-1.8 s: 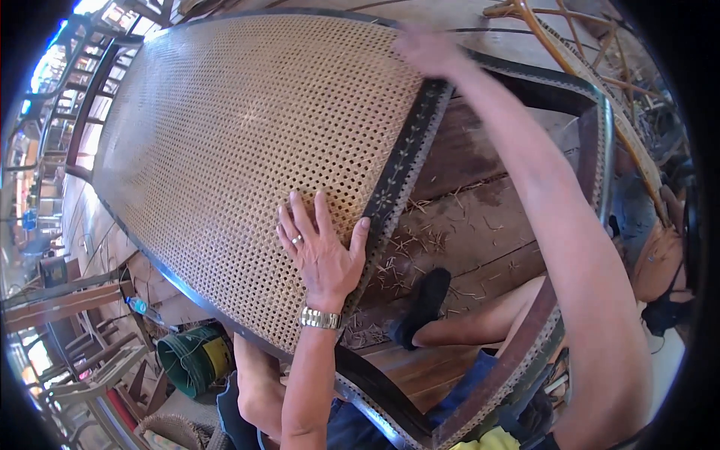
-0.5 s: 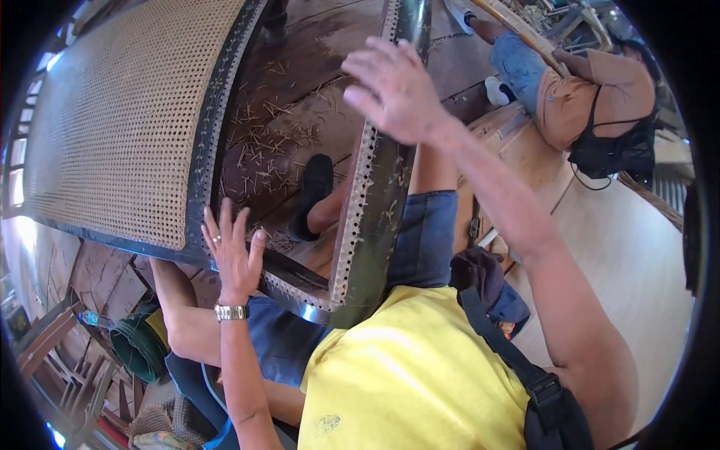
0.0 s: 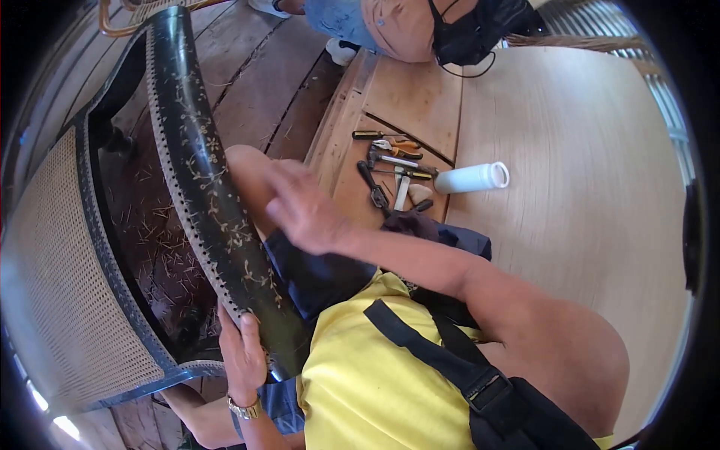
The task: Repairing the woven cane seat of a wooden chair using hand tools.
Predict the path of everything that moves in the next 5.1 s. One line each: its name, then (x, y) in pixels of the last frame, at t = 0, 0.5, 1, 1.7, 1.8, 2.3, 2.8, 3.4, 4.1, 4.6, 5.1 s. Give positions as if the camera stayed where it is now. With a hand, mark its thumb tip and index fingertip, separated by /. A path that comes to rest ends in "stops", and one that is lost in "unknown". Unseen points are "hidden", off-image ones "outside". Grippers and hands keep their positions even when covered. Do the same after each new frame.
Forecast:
white-handled chisel: (401, 197) (401, 197) (401, 197) (412, 165) (412, 149) (200, 104) (163, 111) (160, 25) outside stops
left hand: (245, 315)/(224, 293) (197, 266)/(199, 255) (217, 311)/(224, 297) (237, 308)/(235, 297) (238, 309)/(236, 298) (243, 263)/(183, 249) (153, 203)/(155, 190) (169, 270)/(178, 257) (206, 354)/(205, 348) stops
right hand: (272, 209)/(267, 176) (411, 165)/(417, 161) (407, 171)/(411, 168) (407, 166)/(413, 166) (415, 136)/(416, 140) (232, 77)/(221, 92) (176, 110)/(181, 108) (154, 62)/(156, 70) (152, 19)/(162, 15) (149, 24)/(160, 16) (157, 25)/(160, 18)

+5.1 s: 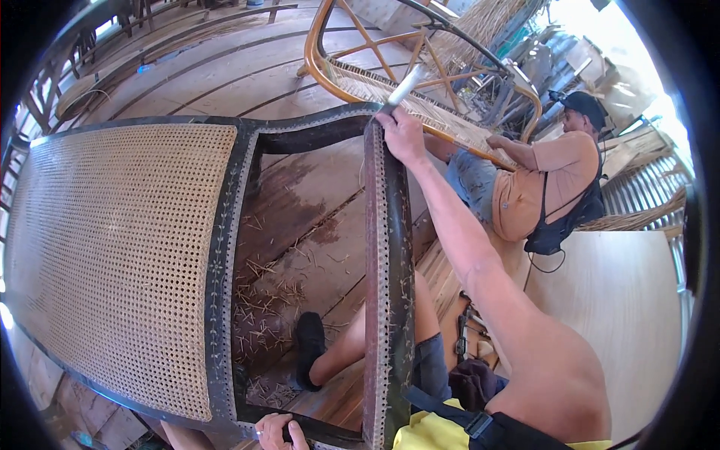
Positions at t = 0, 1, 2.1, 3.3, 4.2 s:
right hand: (378, 116)/(382, 111) (377, 102)/(385, 104) (379, 124)/(383, 121) (382, 127)/(386, 125) (383, 123)/(387, 117)

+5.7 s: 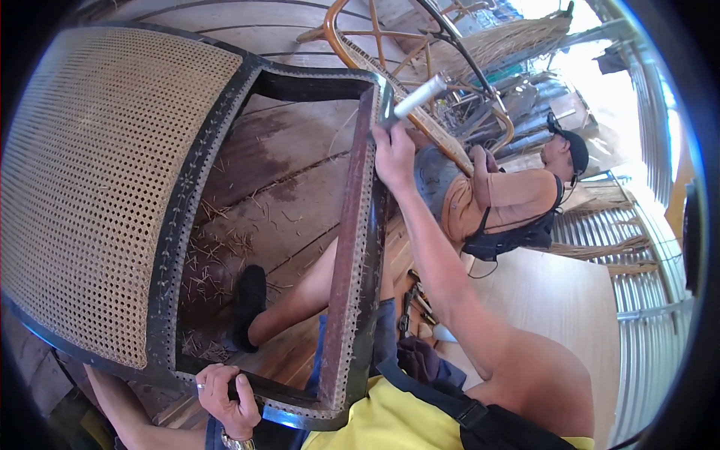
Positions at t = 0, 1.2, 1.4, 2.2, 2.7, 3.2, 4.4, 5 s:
white-handled chisel: (403, 109) (408, 97) (408, 119) (399, 122) (393, 145) (396, 144) (405, 139) (404, 146)
right hand: (379, 118)/(382, 121) (378, 128)/(381, 125) (380, 137)/(384, 135) (373, 143)/(380, 142) (369, 160)/(375, 160) (371, 165)/(376, 164) (372, 167)/(376, 162) (376, 173)/(377, 166)

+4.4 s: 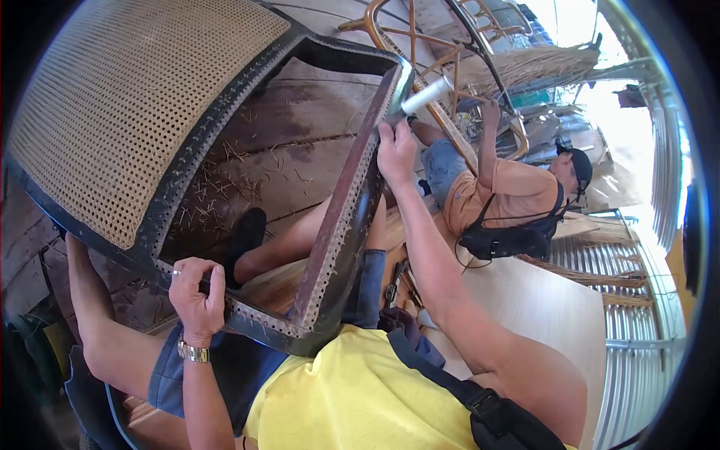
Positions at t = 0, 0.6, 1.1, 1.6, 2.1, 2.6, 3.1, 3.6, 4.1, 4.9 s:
white-handled chisel: (412, 105) (411, 110) (415, 105) (410, 126) (409, 123) (409, 116) (405, 128) (399, 141) (396, 145) (402, 127)
right hand: (381, 123)/(385, 120) (383, 128)/(385, 124) (384, 126)/(387, 123) (379, 133)/(383, 135) (383, 136)/(386, 135) (380, 138)/(384, 138) (375, 143)/(378, 143) (372, 153)/(375, 154) stops

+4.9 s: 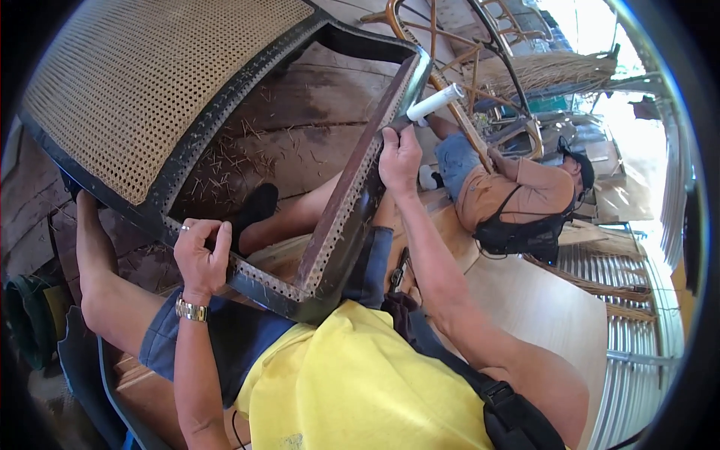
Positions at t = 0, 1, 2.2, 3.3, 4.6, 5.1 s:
white-handled chisel: (417, 111) (409, 146) (405, 154) (398, 159) (369, 209) (372, 205)
right hand: (387, 134)/(391, 136) (380, 153)/(384, 157) (372, 165)/(375, 167) (360, 188)/(364, 189) (333, 237)/(339, 236) (329, 250)/(333, 248)

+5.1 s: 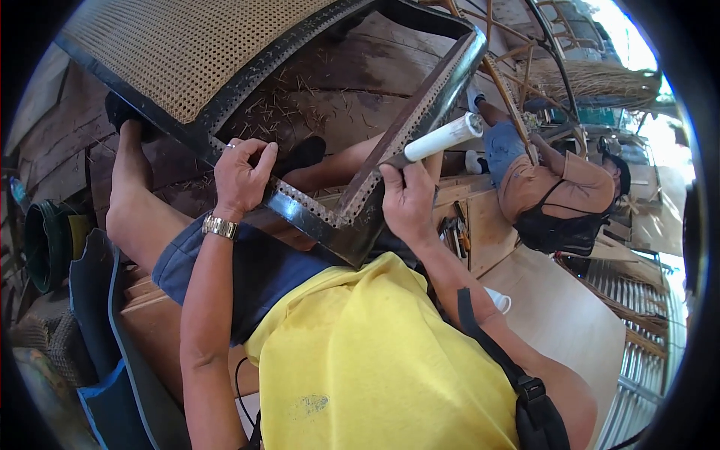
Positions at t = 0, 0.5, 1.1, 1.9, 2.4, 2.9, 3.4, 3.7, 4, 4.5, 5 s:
white-handled chisel: (422, 147) (402, 158) (516, 118) (500, 125) (462, 108) (491, 135) (469, 145) (465, 147) (462, 150) (465, 148) (485, 162)
left hand: (275, 147)/(268, 149) (272, 150)/(264, 151) (406, 173)/(364, 143) (423, 110)/(402, 115) (429, 139)/(394, 128) (430, 136)/(398, 124) (428, 133)/(397, 122) (423, 132)/(395, 124) (419, 131)/(400, 123) (409, 127)/(394, 109) (394, 99)/(386, 108)
right hand: (373, 187)/(378, 185) (377, 163)/(381, 161) (497, 105)/(490, 107) (485, 122)/(484, 123) (438, 114)/(446, 116) (473, 115)/(481, 113) (451, 125)/(451, 121) (448, 131)/(448, 124) (442, 129)/(444, 126) (451, 131)/(453, 126) (463, 154)/(468, 150)

